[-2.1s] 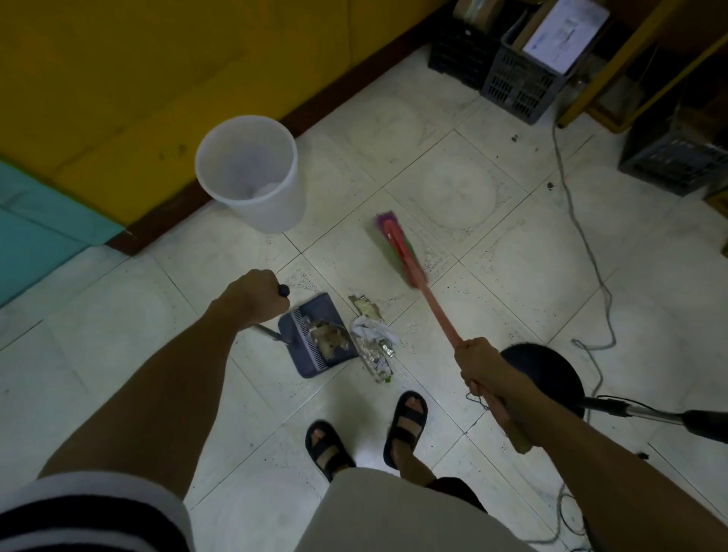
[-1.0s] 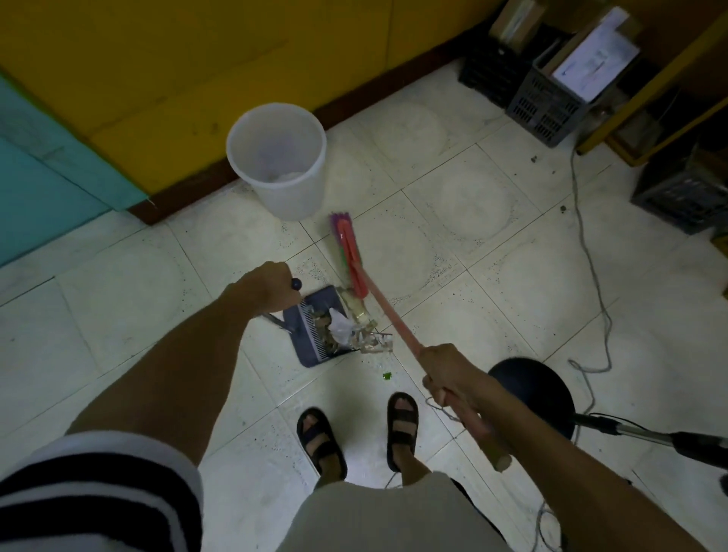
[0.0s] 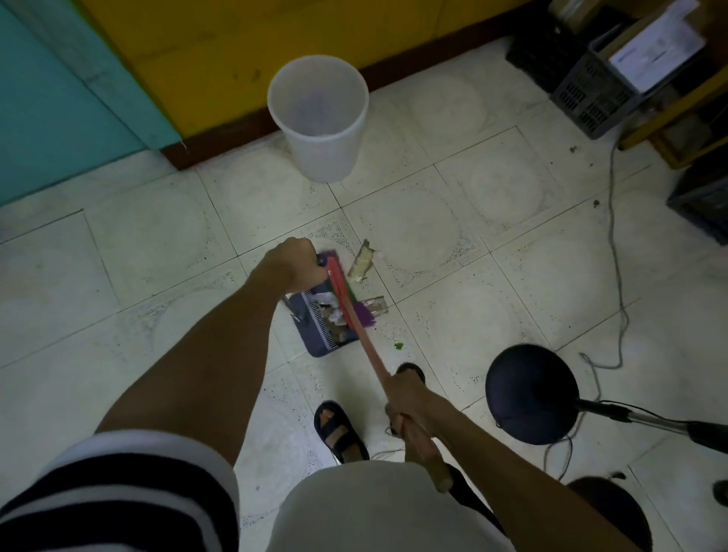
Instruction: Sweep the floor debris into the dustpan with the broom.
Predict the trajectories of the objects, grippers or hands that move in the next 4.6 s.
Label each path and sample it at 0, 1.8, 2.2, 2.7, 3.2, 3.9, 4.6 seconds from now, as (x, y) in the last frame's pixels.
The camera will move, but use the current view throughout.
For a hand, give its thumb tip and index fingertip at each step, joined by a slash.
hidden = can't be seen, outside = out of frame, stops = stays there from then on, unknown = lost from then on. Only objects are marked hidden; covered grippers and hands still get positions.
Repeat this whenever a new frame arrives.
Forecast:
pink broom with red head: (359, 330) (354, 369) (390, 320) (390, 302) (304, 344) (349, 317) (297, 364)
dark blue long-handled dustpan: (320, 321) (320, 350) (332, 349) (304, 341) (264, 361) (286, 367) (270, 386)
pile of paper and wrapper scraps: (338, 313) (331, 352) (270, 376) stops
left hand: (318, 265)/(307, 272) (315, 304)/(304, 312) (293, 312)/(282, 322) (262, 312)/(252, 322) (253, 304)/(244, 316) (235, 333)/(223, 341) (233, 335)/(225, 346)
right hand: (394, 388)/(389, 396) (396, 401)/(400, 413) (453, 381)/(456, 400) (435, 353)/(438, 363) (354, 395)/(350, 411) (402, 370)/(402, 388) (360, 407)/(361, 426)

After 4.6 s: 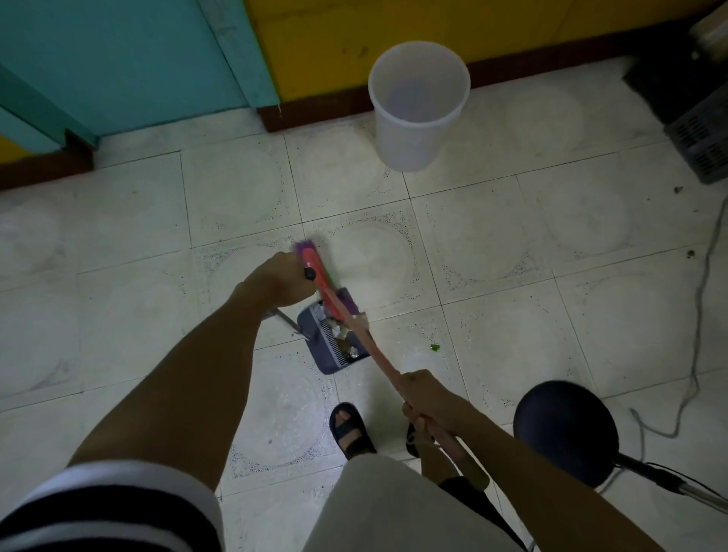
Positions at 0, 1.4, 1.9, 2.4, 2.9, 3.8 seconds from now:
pink broom with red head: (354, 326) (473, 421) (382, 415) (400, 385) (396, 333) (341, 373)
dark blue long-handled dustpan: (330, 336) (363, 438) (328, 447) (335, 442) (319, 400) (295, 413)
left hand: (307, 280)/(301, 286) (331, 400)/(321, 408) (327, 395)/(313, 405) (312, 393)/(300, 404) (272, 383)/(261, 398) (267, 375)/(255, 384)
right hand: (405, 383)/(403, 401) (505, 473)/(502, 487) (420, 477)/(422, 498) (447, 456)/(447, 477) (436, 378)/(437, 389) (398, 428)/(401, 455)

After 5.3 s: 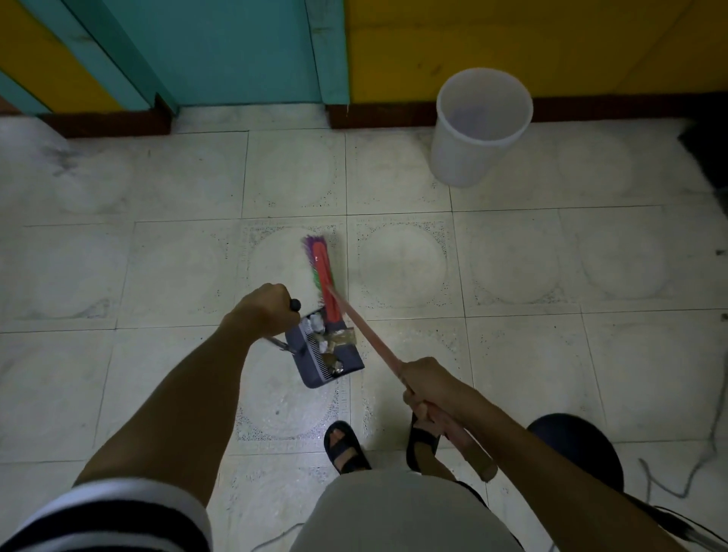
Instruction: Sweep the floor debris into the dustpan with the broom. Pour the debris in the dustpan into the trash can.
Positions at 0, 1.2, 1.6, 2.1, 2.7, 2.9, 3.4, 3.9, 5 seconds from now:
pink broom with red head: (356, 319) (577, 224) (599, 114) (649, 27) outside outside outside outside outside
dark blue long-handled dustpan: (322, 348) (487, 122) outside outside outside outside outside outside outside
pile of paper and wrapper scraps: (330, 341) (516, 110) outside outside outside (476, 141) stops
left hand: (289, 314)/(280, 318) (463, 35)/(438, 50) outside outside outside outside outside outside outside
right hand: (397, 363)/(407, 382) (582, 222)/(592, 210) (592, 128)/(595, 112) (633, 31)/(631, 19) outside/(641, 3) outside outside (654, 1)/outside (668, 3)/outside

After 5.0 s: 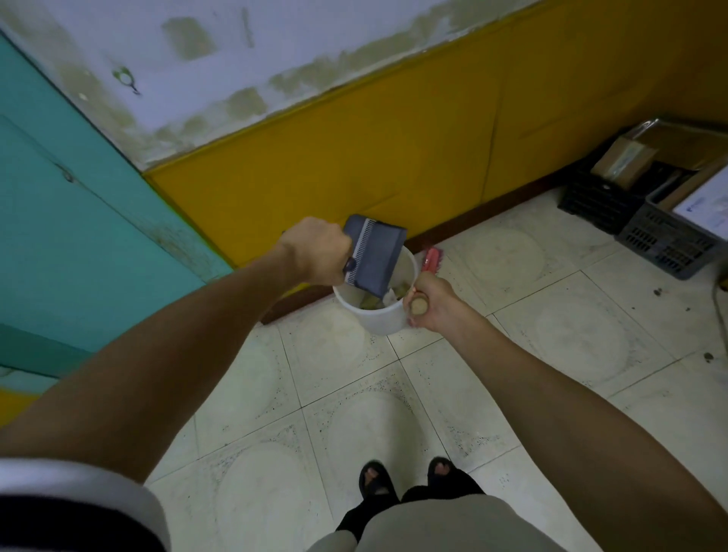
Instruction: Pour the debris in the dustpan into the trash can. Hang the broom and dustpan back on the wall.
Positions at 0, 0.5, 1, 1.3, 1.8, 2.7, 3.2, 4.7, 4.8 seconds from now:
pink broom with red head: (429, 267) (390, 379) (374, 481) (389, 469) (370, 443) (338, 423) (327, 418) (298, 421) (300, 419)
dark blue long-handled dustpan: (371, 254) (309, 312) (250, 500) (302, 514) (345, 490) (321, 488) (329, 491) (341, 488) (339, 487)
left hand: (345, 260)/(326, 262) (295, 214)/(261, 232) (271, 361)/(239, 384) (322, 431)/(304, 437) (338, 460)/(331, 460) (310, 472)/(313, 468) (337, 415)/(337, 453) (335, 443)/(337, 431) (343, 447)/(340, 444)
right hand: (410, 289)/(405, 279) (386, 323)/(384, 318) (384, 433)/(375, 425) (397, 439)/(388, 444) (389, 448)/(384, 446) (348, 400)/(349, 414) (325, 399)/(331, 406) (292, 432)/(302, 433) (290, 432)/(300, 434)

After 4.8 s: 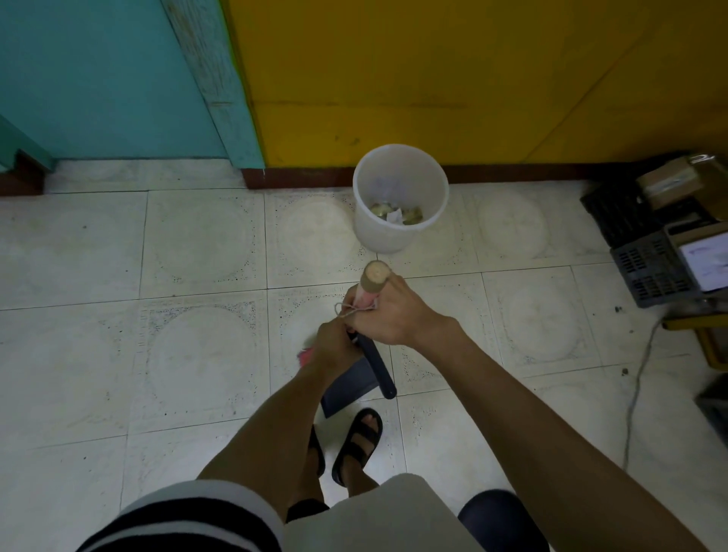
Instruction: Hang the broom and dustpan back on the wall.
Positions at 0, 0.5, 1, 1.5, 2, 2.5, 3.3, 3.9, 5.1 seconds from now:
pink broom with red head: (363, 304) (375, 301) (359, 262) (344, 191) (315, 115) (314, 39) outside outside outside
dark blue long-handled dustpan: (351, 380) (356, 379) (356, 371) (332, 329) (299, 264) (310, 202) (272, 140) (276, 91) (272, 71)
left hand: (363, 344)/(366, 341) (363, 341)/(363, 339) (356, 293)/(361, 290) (335, 158)/(362, 128) (343, 30)/outside outside outside outside outside
right hand: (349, 313)/(356, 319) (356, 313)/(364, 322) (354, 298)/(351, 283) (343, 215)/(341, 176) (317, 154)/(317, 137) (312, 94)/(312, 72) (287, 35)/(298, 20) outside (277, 5)/outside

